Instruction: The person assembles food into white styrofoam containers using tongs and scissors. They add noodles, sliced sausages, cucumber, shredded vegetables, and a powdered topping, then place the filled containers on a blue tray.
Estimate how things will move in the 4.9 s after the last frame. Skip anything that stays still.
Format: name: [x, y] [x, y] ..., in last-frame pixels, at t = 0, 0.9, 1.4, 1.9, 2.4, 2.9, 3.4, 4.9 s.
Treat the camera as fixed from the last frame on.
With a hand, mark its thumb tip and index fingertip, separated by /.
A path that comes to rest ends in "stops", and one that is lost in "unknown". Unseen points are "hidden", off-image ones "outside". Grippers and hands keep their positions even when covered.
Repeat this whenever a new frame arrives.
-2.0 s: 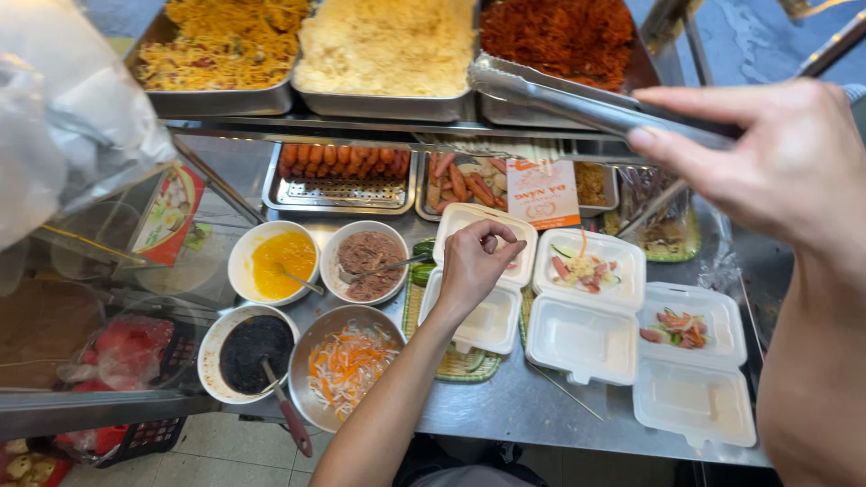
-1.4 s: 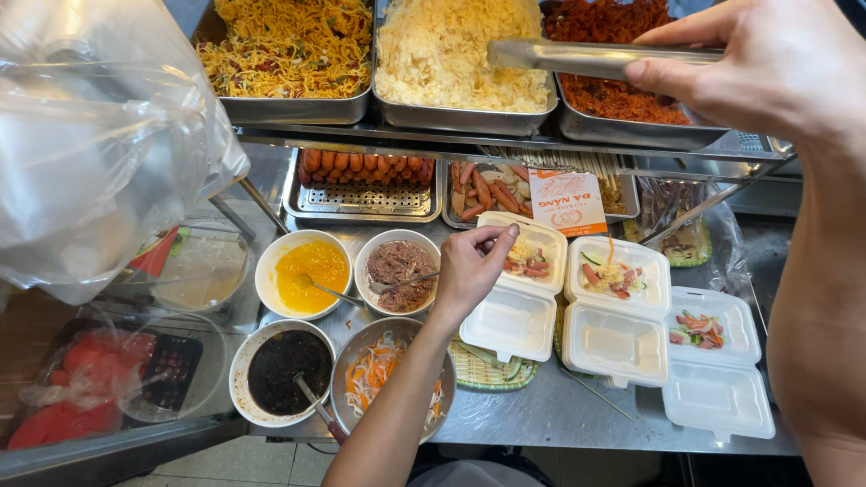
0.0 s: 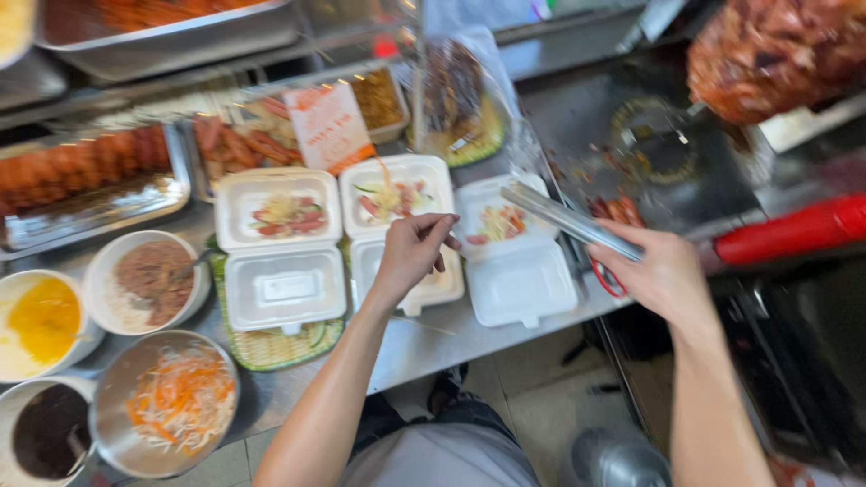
metal tongs: [571, 222] outside [346, 182] [349, 133] outside [482, 154] [478, 148] [550, 231]
left hand: [451, 217]/[460, 219] [260, 137]/[286, 130] [175, 197]/[217, 196] [185, 178]/[227, 175] [235, 145]/[279, 151] [324, 183]/[357, 192] [300, 175]/[339, 184] [406, 208]/[429, 222]
right hand: [586, 242]/[600, 211] outside [371, 201]/[377, 178] [382, 164]/[382, 121] outside [513, 184]/[518, 158] [510, 183]/[512, 145] [562, 253]/[575, 237]

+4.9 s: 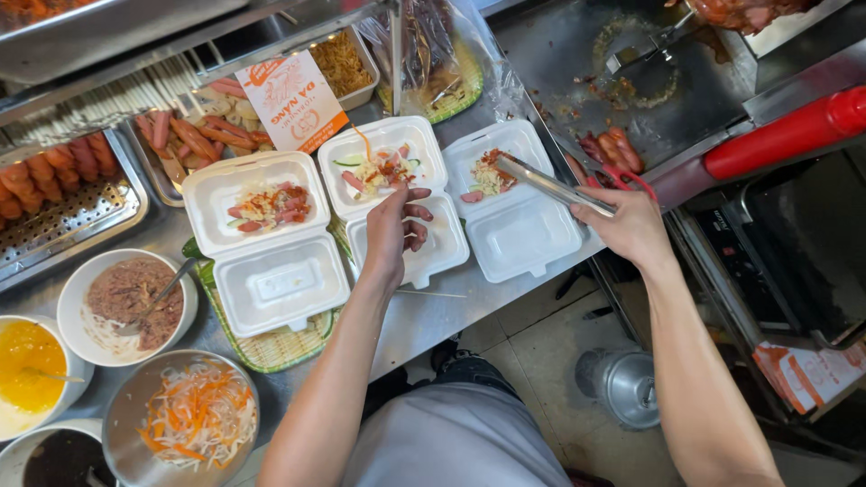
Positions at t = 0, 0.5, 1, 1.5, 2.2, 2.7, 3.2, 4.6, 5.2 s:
metal tongs: [555, 185] [578, 186] [561, 172] [449, 162] outside outside outside [306, 168] [311, 175]
left hand: [402, 186]/[428, 196] [411, 190]/[431, 197] [424, 193]/[441, 199] [360, 224]/[377, 222] outside outside outside [197, 224]/[222, 216] [233, 211]/[254, 206]
right hand: [571, 207]/[581, 188] [600, 206]/[603, 191] [589, 194]/[584, 177] [476, 187]/[478, 158] outside outside outside [332, 184]/[334, 160] [338, 189]/[345, 165]

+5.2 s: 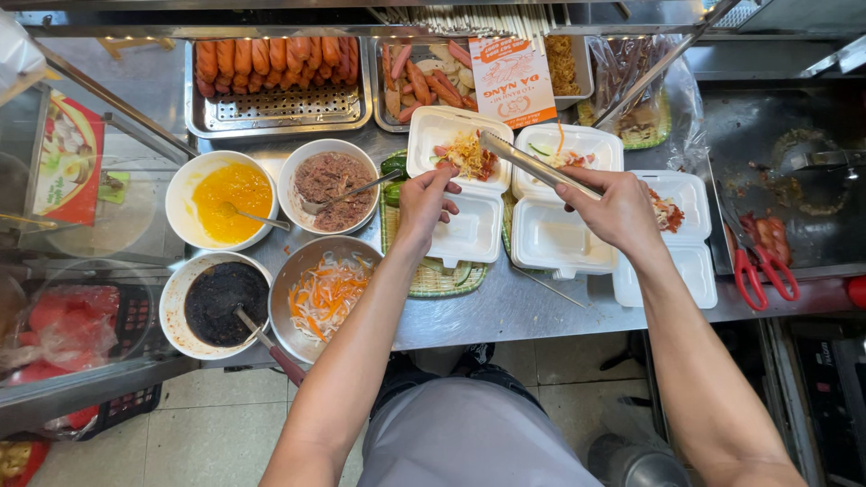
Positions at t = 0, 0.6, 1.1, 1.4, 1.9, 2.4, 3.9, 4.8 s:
metal tongs: [539, 166] [530, 172] [521, 170] [534, 180] [623, 188] outside [651, 192] outside
left hand: [448, 170]/[459, 173] [469, 180]/[476, 181] [466, 187]/[469, 182] [464, 182]/[460, 170] [462, 175]/[475, 177] [227, 77]/[212, 41] [499, 175]/[512, 173] [154, 103]/[188, 93]
right hand: [562, 187]/[568, 169] [548, 200]/[555, 172] [542, 195]/[545, 174] [552, 203]/[556, 184] [637, 215]/[649, 191] outside [666, 221]/[679, 196] outside

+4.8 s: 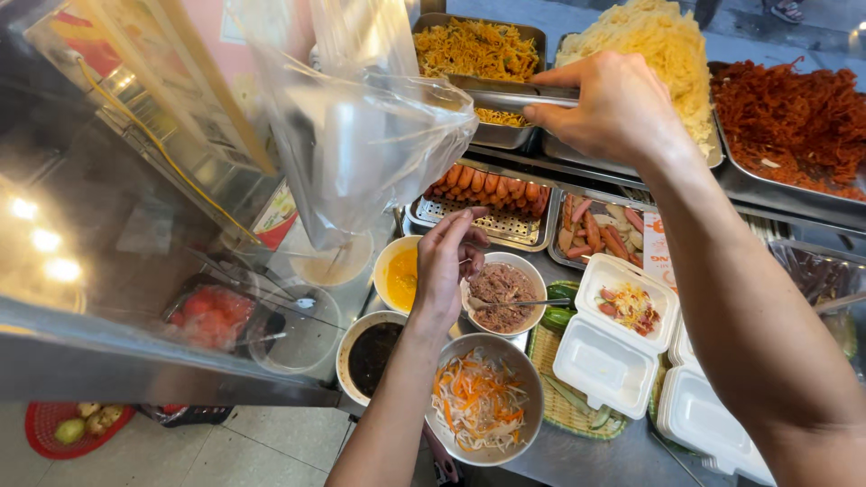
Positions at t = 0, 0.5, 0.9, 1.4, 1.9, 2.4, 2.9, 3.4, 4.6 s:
metal tongs: [514, 95] [587, 82] [860, 305] outside outside outside outside outside outside
white and orange printed paper bag: [658, 248] [658, 248] [658, 248] [658, 248] [658, 248] [658, 248] [658, 248] [679, 257] [650, 247]
left hand: [465, 215]/[484, 212] [522, 220]/[539, 220] [621, 291]/[633, 299] [773, 416]/[775, 424] [764, 412]/[763, 415] [712, 387]/[714, 391] [704, 371]/[699, 396] [720, 287]/[700, 262] [720, 313]/[710, 309]
right hand: [529, 110]/[538, 77] [617, 104]/[625, 80] outside outside outside outside outside outside outside

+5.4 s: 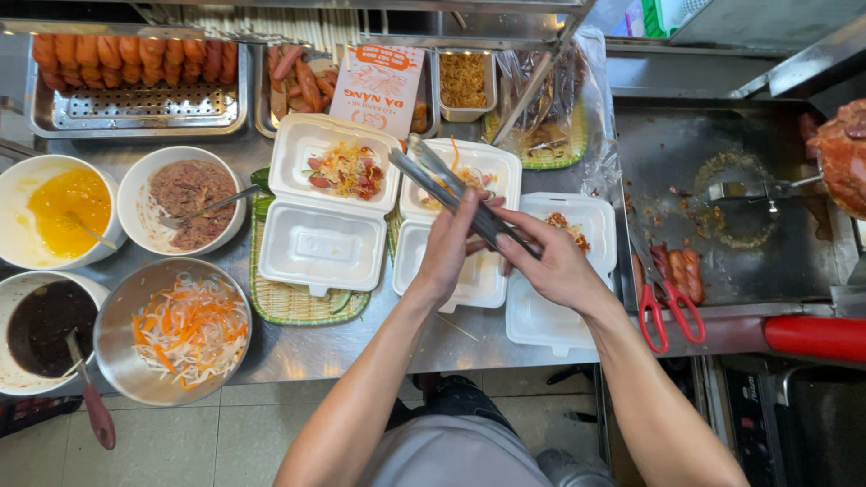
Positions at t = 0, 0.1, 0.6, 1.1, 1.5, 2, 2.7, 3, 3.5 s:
metal tongs: [463, 200] [419, 188] [317, 210] [294, 204] [284, 206] [298, 199] [447, 222] [399, 226] [297, 281]
left hand: [467, 193]/[493, 198] [424, 176]/[450, 183] [319, 193]/[350, 208] [300, 188]/[331, 200] [289, 190]/[324, 203] [306, 185]/[338, 197] [470, 225]/[437, 236] [428, 219]/[389, 224] [318, 259]/[312, 256]
right hand: [501, 243]/[496, 214] [476, 190]/[470, 188] [487, 78]/[482, 66] [407, 131]/[404, 121] [462, 64]/[469, 62] [492, 63]/[504, 66] [608, 233]/[608, 222] [578, 218]/[583, 196] [365, 304]/[358, 264]

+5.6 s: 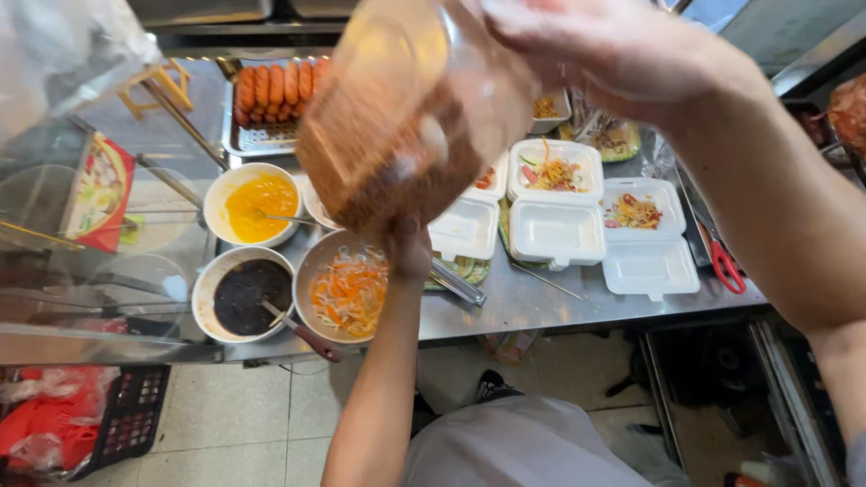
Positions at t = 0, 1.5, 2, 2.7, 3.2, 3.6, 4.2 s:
clear plastic jar of brown topping: [406, 122] [511, 286] [466, 247] [431, 224] [435, 220] [504, 213] [510, 194]
small white plastic spoon: hidden hidden [507, 244] [498, 141] [512, 135] [547, 205] [581, 150]
left hand: [412, 212]/[389, 174] [442, 277]/[470, 265] [388, 251]/[425, 243] [379, 252]/[396, 237] [378, 243]/[397, 232] [449, 209]/[471, 215] [455, 194]/[483, 199]
right hand: [520, 7]/[484, 1] [554, 313]/[557, 292] [527, 240]/[525, 237] [529, 132]/[527, 136] [539, 152]/[536, 153] [566, 203]/[557, 200] [616, 144]/[611, 151]

